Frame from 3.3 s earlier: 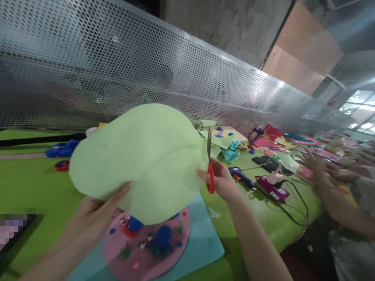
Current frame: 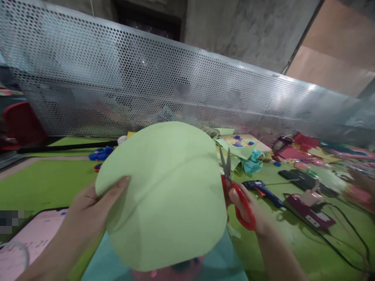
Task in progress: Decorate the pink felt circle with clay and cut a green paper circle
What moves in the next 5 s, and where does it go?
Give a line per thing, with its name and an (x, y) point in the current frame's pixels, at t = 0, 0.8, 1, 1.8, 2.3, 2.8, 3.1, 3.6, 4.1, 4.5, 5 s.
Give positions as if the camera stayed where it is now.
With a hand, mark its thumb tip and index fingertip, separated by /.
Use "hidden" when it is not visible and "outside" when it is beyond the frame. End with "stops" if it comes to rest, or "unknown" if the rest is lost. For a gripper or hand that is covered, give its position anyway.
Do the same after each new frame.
light green paper sheet: (165, 195) (168, 199) (167, 198) (161, 209) (159, 215) (157, 222) (157, 222) (154, 234) (152, 238) (151, 243) (149, 247)
red-handled scissors: (230, 186) (230, 185) (230, 185) (226, 185) (226, 186) (226, 189) (225, 189) (226, 194) (224, 195) (224, 196) (223, 200)
left hand: (133, 180)/(128, 179) (138, 182)/(136, 184) (139, 182)/(135, 183) (136, 183)/(126, 191) unknown
right hand: (228, 189)/(218, 196) (227, 188)/(215, 188) (227, 188)/(218, 195) (223, 187)/(225, 206) (222, 188)/(227, 205) (221, 192)/(229, 206) (220, 191)/(227, 207) (220, 197)/(227, 210) (217, 197)/(223, 214) (217, 202)/(225, 213) (217, 207)/(225, 222)

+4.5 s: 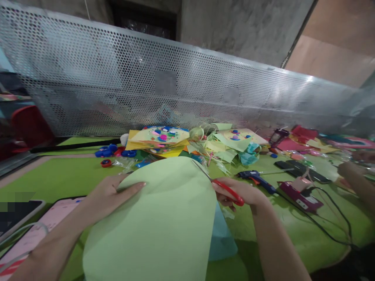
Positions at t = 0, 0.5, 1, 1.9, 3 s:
light green paper sheet: (154, 222) (152, 224) (152, 229) (152, 236) (156, 244)
red-handled scissors: (216, 182) (216, 185) (216, 189) (214, 195) (211, 198)
left hand: (146, 180)/(143, 183) (148, 184)/(143, 191) (148, 187)/(147, 189) (154, 193)/(151, 198) (156, 204)/(152, 205)
right hand: (209, 186)/(218, 197) (209, 190)/(218, 204) (208, 196)/(220, 206) (207, 202)/(218, 213) (203, 210)/(220, 209)

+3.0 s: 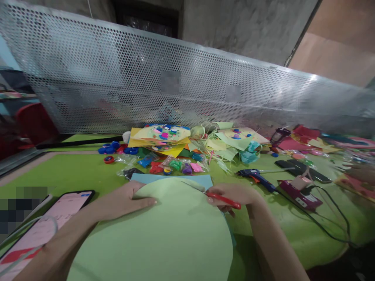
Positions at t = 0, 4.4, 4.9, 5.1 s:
light green paper sheet: (157, 237) (171, 159) (171, 162) (172, 164)
red-handled scissors: (211, 194) (219, 162) stops
left hand: (157, 198)/(153, 200) (147, 168)/(145, 163) (149, 168)/(147, 167) (150, 168)/(148, 165)
right hand: (203, 205)/(219, 204) (216, 158)/(218, 175) (214, 161)/(220, 175) (214, 160)/(222, 174)

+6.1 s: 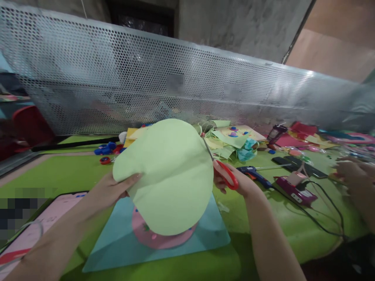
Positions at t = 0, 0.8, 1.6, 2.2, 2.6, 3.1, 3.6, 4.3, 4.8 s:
light green paper sheet: (168, 175) (167, 189) (167, 195) (167, 199) (167, 203) (167, 210) (167, 218) (167, 226) (165, 233)
red-handled scissors: (216, 162) (216, 168) (215, 169) (216, 170) (216, 172) (216, 175) (215, 180) (213, 182) (214, 187)
left hand: (142, 171)/(142, 169) (139, 177)/(137, 172) (139, 182)/(138, 174) (141, 183)/(139, 175) (140, 184)/(138, 174) (140, 188)/(137, 177) (142, 193)/(142, 183) (144, 197)/(148, 189) (145, 205)/(149, 197)
right hand: (211, 162)/(220, 177) (210, 168)/(220, 180) (208, 171)/(220, 182) (208, 177)/(221, 183) (209, 175)/(221, 187) (210, 179)/(223, 189) (209, 184)/(220, 195) (207, 186)/(219, 196) (209, 193)/(220, 208)

